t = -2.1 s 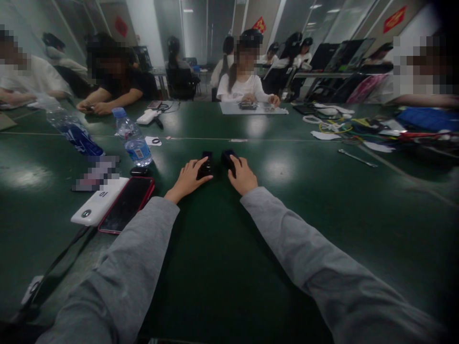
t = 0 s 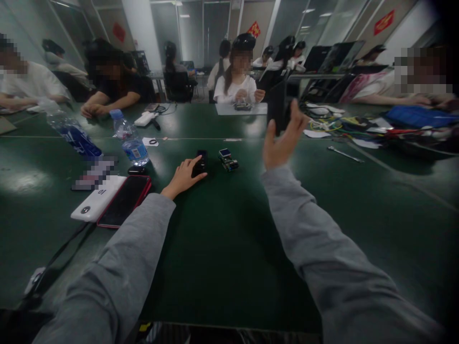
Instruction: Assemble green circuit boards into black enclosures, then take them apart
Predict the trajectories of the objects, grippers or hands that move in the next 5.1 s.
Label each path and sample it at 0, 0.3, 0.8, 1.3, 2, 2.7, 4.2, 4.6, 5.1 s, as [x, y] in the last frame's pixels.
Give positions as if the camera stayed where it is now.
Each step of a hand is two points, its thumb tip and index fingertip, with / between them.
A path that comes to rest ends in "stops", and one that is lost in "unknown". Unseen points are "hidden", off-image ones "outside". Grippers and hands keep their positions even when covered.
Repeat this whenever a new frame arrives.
black plastic enclosure: [280, 105] [250, 153] stops
black plastic enclosure: [201, 162] [201, 162] [201, 162] [202, 161] [194, 164] [243, 103] [212, 161] stops
left hand: [205, 174]/[201, 156] [206, 175]/[202, 156] [206, 175]/[201, 156] [201, 178]/[200, 160] [187, 170]/[189, 160] [186, 171]/[189, 161] [202, 176]/[194, 153] [201, 175]/[195, 153] [198, 174]/[194, 152]
right hand: [274, 123]/[292, 103] [250, 160]/[254, 148] [252, 156]/[259, 144] [195, 169]/[200, 157] [196, 174]/[197, 157] [231, 127]/[250, 101] [213, 162]/[216, 155] [229, 163]/[227, 155] [229, 169]/[230, 156]

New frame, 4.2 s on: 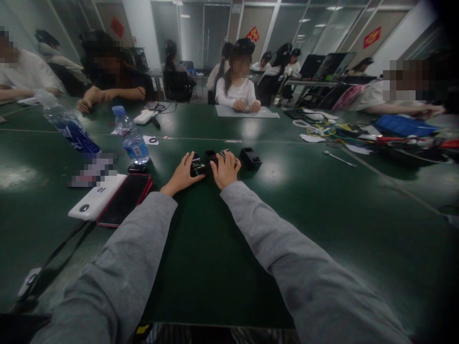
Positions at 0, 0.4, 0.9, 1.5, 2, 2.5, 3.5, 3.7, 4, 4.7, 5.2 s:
right hand: [213, 162]/[217, 156] [229, 164]/[227, 155] [229, 170]/[229, 157] [228, 167]/[229, 156] [220, 173]/[217, 164] [221, 171]/[220, 167] [223, 168]/[219, 165] [221, 169]/[218, 163] [241, 159]/[237, 153] [248, 162]/[253, 153] [253, 159]/[257, 155]

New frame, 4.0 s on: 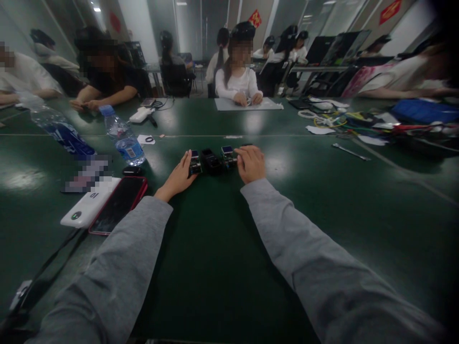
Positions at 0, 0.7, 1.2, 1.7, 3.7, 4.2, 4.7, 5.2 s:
black plastic enclosure: [251, 155] [249, 154] [253, 153] [251, 153] hidden [439, 233] stops
right hand: [240, 157]/[236, 151] [248, 159]/[254, 150] [254, 156]/[259, 151] [253, 156]/[257, 152] unknown

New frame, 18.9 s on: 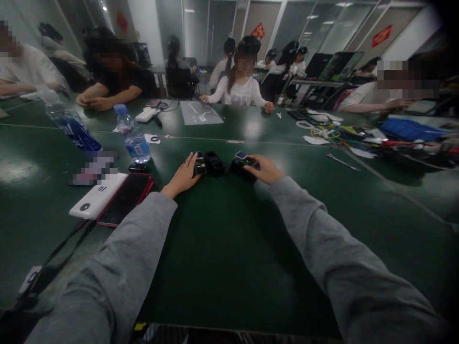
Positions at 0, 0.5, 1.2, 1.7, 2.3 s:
green circuit board with small display: [247, 161] [247, 161] [258, 148] [248, 152] [257, 148]
right hand: [245, 167]/[244, 158] [249, 159]/[245, 159] [266, 142]/[255, 146] [257, 146]/[246, 150] [264, 141]/[256, 143]

